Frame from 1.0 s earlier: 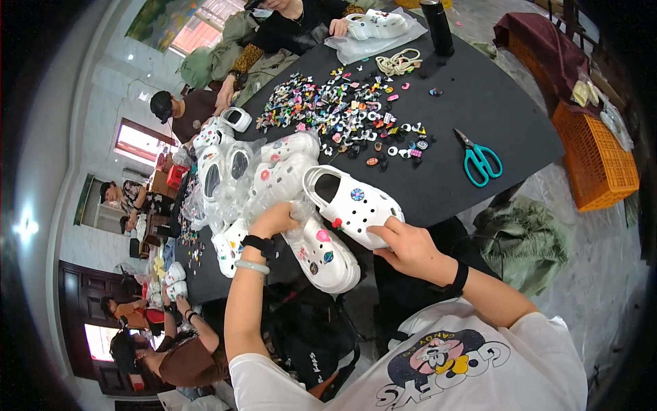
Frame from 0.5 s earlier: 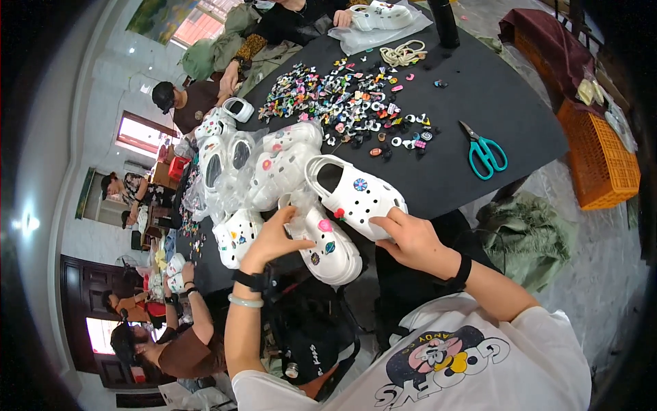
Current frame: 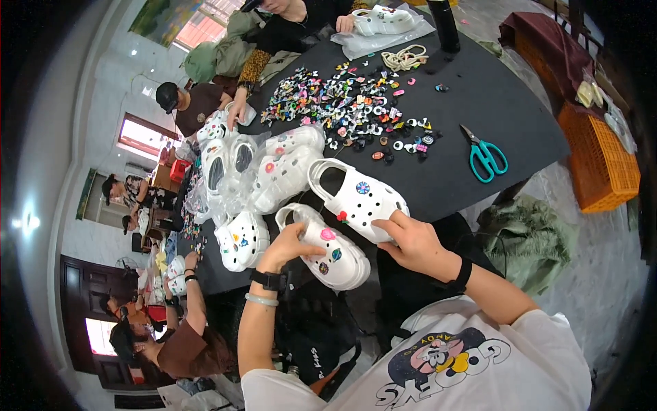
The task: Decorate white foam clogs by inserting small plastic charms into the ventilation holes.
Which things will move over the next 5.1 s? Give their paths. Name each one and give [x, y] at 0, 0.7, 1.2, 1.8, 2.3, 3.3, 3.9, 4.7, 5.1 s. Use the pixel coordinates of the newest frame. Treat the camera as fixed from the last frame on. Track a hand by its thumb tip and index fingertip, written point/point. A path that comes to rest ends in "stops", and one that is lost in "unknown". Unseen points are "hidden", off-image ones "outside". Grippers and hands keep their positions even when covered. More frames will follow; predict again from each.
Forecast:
small diamond-shaped charm: hidden hidden hidden hidden hidden hidden hidden [412, 186] [404, 205]
left hand: [322, 251]/[317, 233] [311, 210]/[299, 195] [355, 203]/[357, 203] [356, 221]/[371, 212] [356, 221]/[369, 210] [372, 193]/[371, 176] [373, 251]/[336, 225] [363, 269]/[332, 246] [357, 266]/[326, 242]
right hand: [383, 246]/[378, 225] [384, 248]/[373, 229] [381, 249]/[371, 232] [386, 248]/[374, 234] [386, 251]/[372, 233] [392, 207]/[374, 216] [442, 70]/[430, 78] [420, 185]/[397, 165] [411, 194]/[393, 201]

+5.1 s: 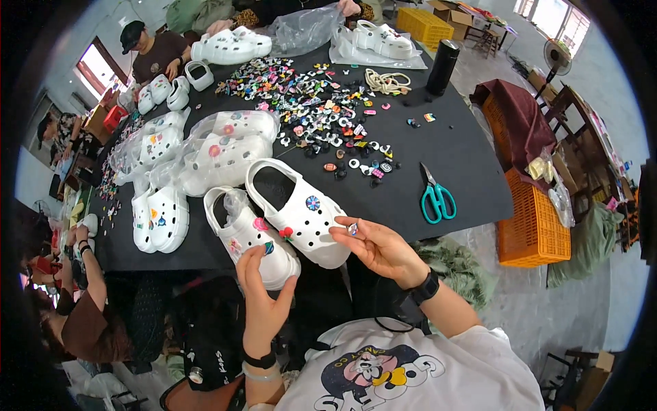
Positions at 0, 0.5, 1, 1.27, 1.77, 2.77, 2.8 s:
small diamond-shaped charm: [352, 228] [328, 242] [311, 224] [307, 220] stops
left hand: [289, 281]/[262, 248] [299, 219]/[294, 198] [302, 212]/[301, 202] [300, 212]/[300, 202] [299, 212]/[303, 202] [224, 217]/[231, 205] [225, 218]/[233, 207]
right hand: [362, 219]/[339, 220] [331, 236]/[328, 237] [312, 225]/[319, 219] [310, 218]/[316, 211] [310, 223]/[321, 174] [346, 214]/[341, 204] [345, 215]/[341, 207]

